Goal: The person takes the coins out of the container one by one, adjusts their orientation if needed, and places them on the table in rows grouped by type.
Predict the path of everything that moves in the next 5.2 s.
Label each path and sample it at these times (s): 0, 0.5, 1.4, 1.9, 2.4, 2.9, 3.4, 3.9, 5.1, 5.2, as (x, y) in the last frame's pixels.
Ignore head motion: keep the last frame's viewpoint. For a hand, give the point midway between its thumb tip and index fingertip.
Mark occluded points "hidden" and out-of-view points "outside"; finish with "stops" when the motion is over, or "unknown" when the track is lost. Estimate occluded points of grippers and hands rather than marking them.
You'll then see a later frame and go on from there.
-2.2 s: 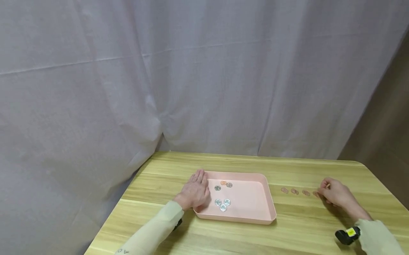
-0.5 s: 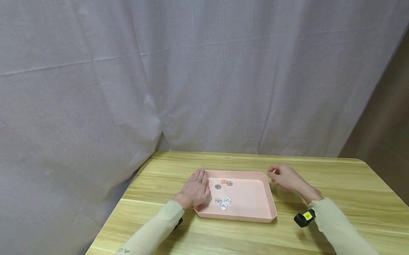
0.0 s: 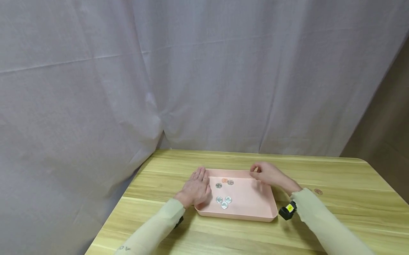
copper coin: (224, 180) (224, 180) (225, 181) (225, 180) (226, 183) (225, 184) (226, 186) (233, 184) (266, 183) (271, 183)
right hand: (257, 173) (243, 174) (230, 181) (231, 182) (233, 184) (232, 185) (232, 186) (240, 184) (273, 183) (276, 183)

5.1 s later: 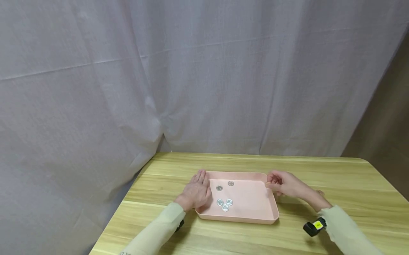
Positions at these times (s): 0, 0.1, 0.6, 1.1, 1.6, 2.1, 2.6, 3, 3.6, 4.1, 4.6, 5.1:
copper coin: (267, 184) (272, 185) (286, 183) (302, 184) (312, 186) (319, 188) (326, 192) (329, 193) stops
right hand: (274, 184) (277, 185) (292, 182) (307, 183) (318, 184) (324, 187) (333, 189) (336, 192) (335, 190) (322, 185) (307, 185) (290, 186)

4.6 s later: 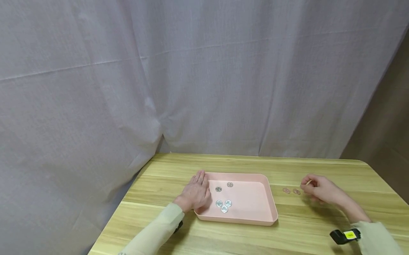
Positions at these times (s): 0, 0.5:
right hand: (306, 186) (289, 188)

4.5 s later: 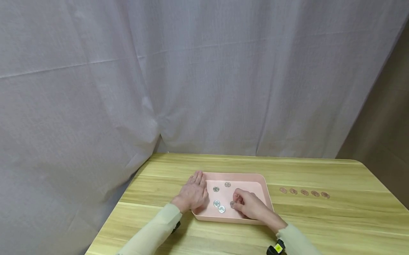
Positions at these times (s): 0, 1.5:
silver coin: (233, 204) (277, 188)
right hand: (240, 202) (283, 187)

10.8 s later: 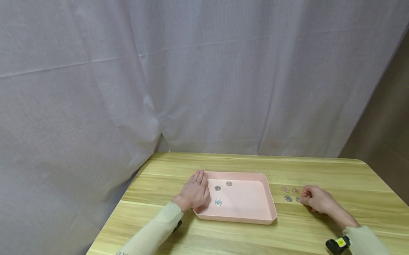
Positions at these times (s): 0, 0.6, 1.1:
right hand: (307, 199) (301, 196) (290, 191)

